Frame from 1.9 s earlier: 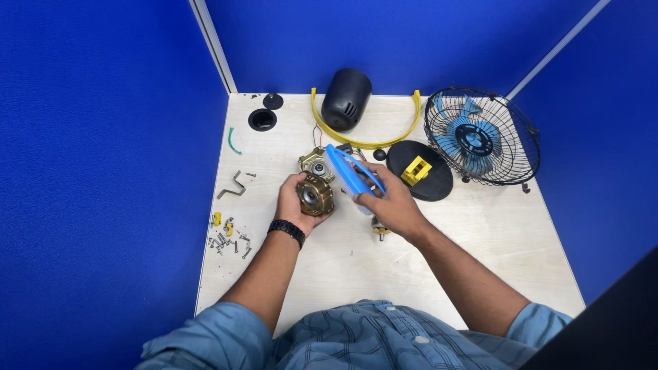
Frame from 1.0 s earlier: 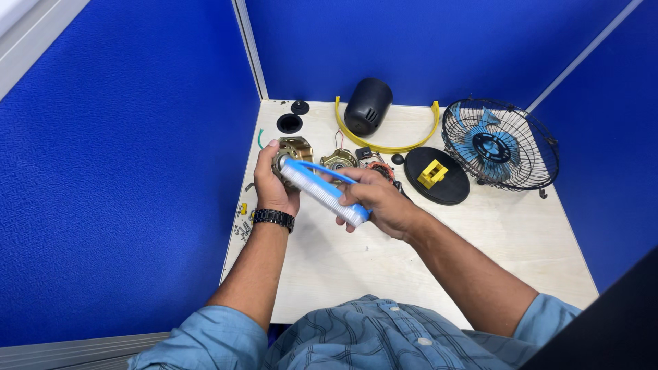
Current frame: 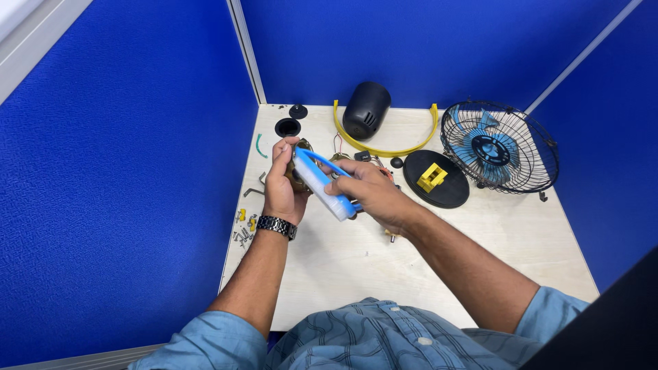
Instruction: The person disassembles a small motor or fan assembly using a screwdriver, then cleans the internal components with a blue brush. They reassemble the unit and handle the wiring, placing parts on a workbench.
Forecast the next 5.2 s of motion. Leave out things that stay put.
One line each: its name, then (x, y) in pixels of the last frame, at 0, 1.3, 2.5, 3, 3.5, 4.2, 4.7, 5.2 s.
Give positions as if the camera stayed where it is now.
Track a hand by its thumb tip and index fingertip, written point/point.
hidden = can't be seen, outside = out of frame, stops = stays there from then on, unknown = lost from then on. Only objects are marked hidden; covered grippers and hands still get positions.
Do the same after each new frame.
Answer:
blue scrub brush: (325, 183) (332, 147) (313, 185) (317, 161) (310, 163) (326, 188) (341, 219) (309, 194)
brass motor end cap: (298, 170) (308, 178) (273, 164) hidden hidden (280, 160) (284, 201) (317, 223)
left hand: (283, 147)/(295, 140) (293, 150)/(307, 153) (236, 143)/(265, 147) (289, 150)/(297, 151) (265, 137)/(283, 141) (272, 149)/(276, 136) (290, 189)/(279, 172) (334, 233)/(321, 200)
right hand: (331, 188)/(321, 178) (332, 186)/(338, 126) (325, 224)/(310, 168) (320, 197)/(320, 152) (313, 203)/(315, 149) (328, 204)/(327, 180) (345, 232)/(337, 212) (379, 220)/(383, 204)

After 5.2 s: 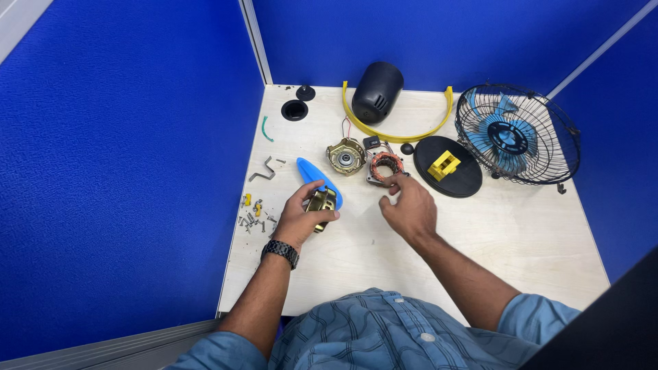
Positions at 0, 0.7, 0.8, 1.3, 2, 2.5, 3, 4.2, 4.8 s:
brass motor end cap: (321, 207) (358, 211) (357, 212) (351, 218) (349, 216) stops
metal rotor with shaft: hidden (400, 207) (398, 201) (358, 197) (350, 211) (350, 214) (350, 208) stops
copper-wound stator with wires: (386, 168) (386, 168) (386, 168) (386, 168) (386, 168) (386, 168) (381, 170) (397, 123) (405, 102)
left hand: (339, 217)/(325, 183) (362, 234)/(366, 192) (361, 235)/(364, 190) (360, 242)/(341, 195) (359, 239)/(341, 196) (362, 239)/(341, 195) (342, 233)/(338, 198) (367, 151)/(356, 122) (377, 166)/(373, 125)
right hand: (385, 204)/(390, 188) (388, 215)/(398, 208) (383, 206)/(392, 194) (352, 212)/(361, 188) (350, 227)/(350, 206) (350, 230)/(346, 204) (389, 194)/(385, 167) (428, 110)/(403, 105) (423, 91)/(413, 80)

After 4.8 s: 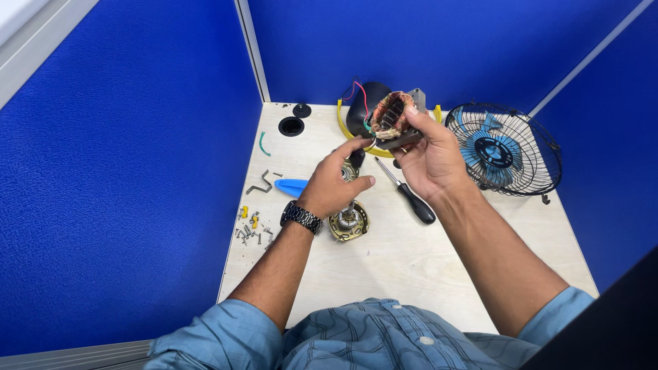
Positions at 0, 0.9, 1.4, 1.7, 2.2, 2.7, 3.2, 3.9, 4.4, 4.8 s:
copper-wound stator with wires: (396, 118) (334, 140) (332, 153) (331, 154) (348, 184) (349, 172) (344, 163) (349, 161) (359, 173) (359, 196)
left hand: (372, 179)/(368, 141) (322, 140)/(339, 132) (314, 154)/(334, 144) (313, 157)/(334, 145) (344, 179)/(333, 161) (361, 199)/(336, 169) (353, 187)/(335, 142) (343, 179)/(331, 141) (361, 205)/(346, 157) (366, 227)/(349, 176)
right hand: (412, 109)/(404, 100) (367, 158)/(365, 125) (367, 169)/(365, 159) (371, 154)/(370, 149) (367, 178)/(364, 158) (369, 170)/(370, 158) (370, 162)/(366, 157) (365, 164)/(360, 142) (364, 202)/(373, 156) (366, 223)/(366, 167)

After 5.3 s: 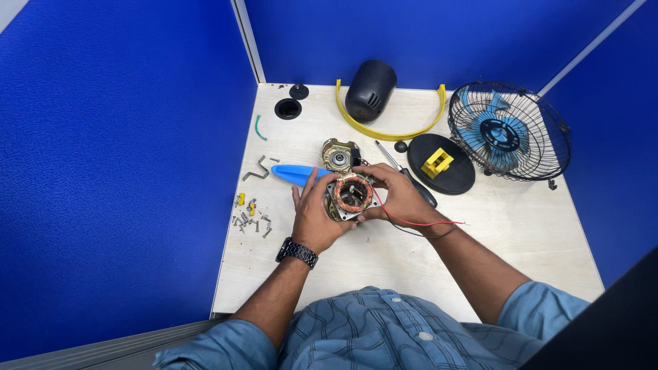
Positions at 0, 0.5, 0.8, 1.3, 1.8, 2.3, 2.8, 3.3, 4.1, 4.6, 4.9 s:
brass motor end cap: (335, 209) (327, 207) (324, 206) (323, 208) (323, 209) stops
copper-wound stator with wires: (353, 195) (346, 204) (344, 205) stops
left hand: (357, 227)/(339, 178) (350, 238)/(337, 191) (350, 239)/(335, 192) (350, 236)/(328, 190) (352, 240)/(330, 192) (352, 242)/(325, 186) (356, 242)/(332, 194) (351, 239)/(333, 195) (346, 245)/(323, 203) stops
right hand: (360, 223)/(352, 169) (352, 232)/(348, 182) (350, 231)/(346, 183) (351, 233)/(344, 186) stops

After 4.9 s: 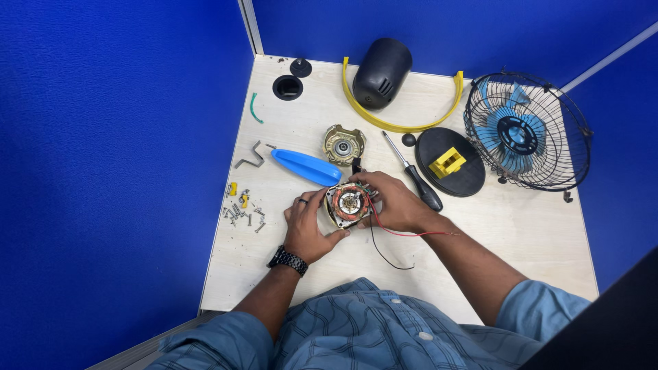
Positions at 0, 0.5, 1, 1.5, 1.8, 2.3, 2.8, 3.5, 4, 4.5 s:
blue scrub brush: (306, 168) (306, 168) (306, 168) (306, 168) (306, 168) (306, 168) (306, 168) (306, 168) (306, 168) (276, 170)
brass motor end cap: (332, 210) (330, 211) (325, 212) (332, 217) (344, 241) stops
copper-wound stator with wires: (351, 203) (344, 204) (339, 206) (344, 213) (352, 240) stops
brass motor end cap: (343, 145) (343, 145) (337, 143) (338, 146) (366, 131) (369, 155) (343, 164) (316, 180) (276, 185) (252, 193)
left hand: (347, 236)/(327, 187) (347, 235)/(324, 185) (347, 236)/(324, 187) (346, 233)/(324, 185) (327, 228)/(319, 188) (377, 186)/(355, 127) (355, 199)/(345, 137) (299, 194)/(313, 145) (248, 167)/(266, 157) (225, 176)/(244, 167)
right hand: (359, 230)/(350, 179) (385, 149)/(370, 139) (346, 166)/(335, 157) (355, 168)/(337, 160) (387, 133)/(383, 118) (400, 148)/(388, 129) (385, 202)/(384, 177) (389, 209)/(369, 197) (370, 181)/(365, 171) (279, 179)/(291, 167)

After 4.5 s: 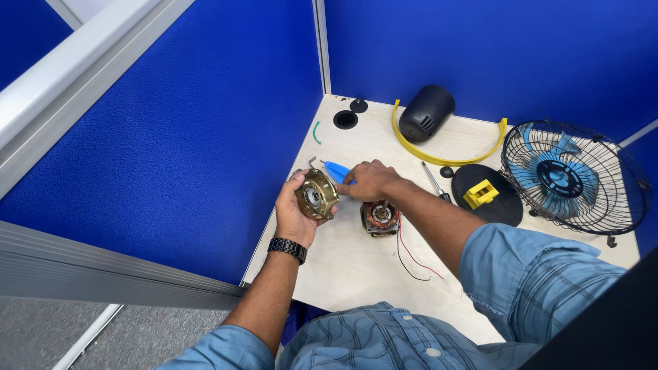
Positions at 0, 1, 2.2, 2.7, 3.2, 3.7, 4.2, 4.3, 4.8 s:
blue scrub brush: (339, 173) (336, 199) (363, 157) (421, 174) (372, 149) stops
copper-wound stator with wires: (381, 216) (381, 216) (381, 216) (381, 216) (381, 216) (381, 216) (400, 227) (401, 227) (408, 225)
brass motor end cap: (316, 194) (302, 182) (313, 203) (306, 207) (317, 205) (335, 211) (342, 195) (344, 188) (358, 178)
left hand: (299, 174)/(313, 172) (281, 165)/(293, 163) (295, 181)/(307, 181) (287, 187)/(299, 188) (301, 184)/(313, 186) (321, 186)/(331, 191) (328, 171)/(341, 173) (327, 164)/(344, 166) (330, 156)/(362, 156)
right hand: (337, 191)/(348, 185) (330, 206)/(315, 179) (351, 187)/(353, 140) (420, 175)/(423, 155) (402, 168)/(404, 155) (398, 240)/(398, 230) (414, 217)/(392, 206) (414, 211)/(394, 199) (413, 175)/(398, 177)

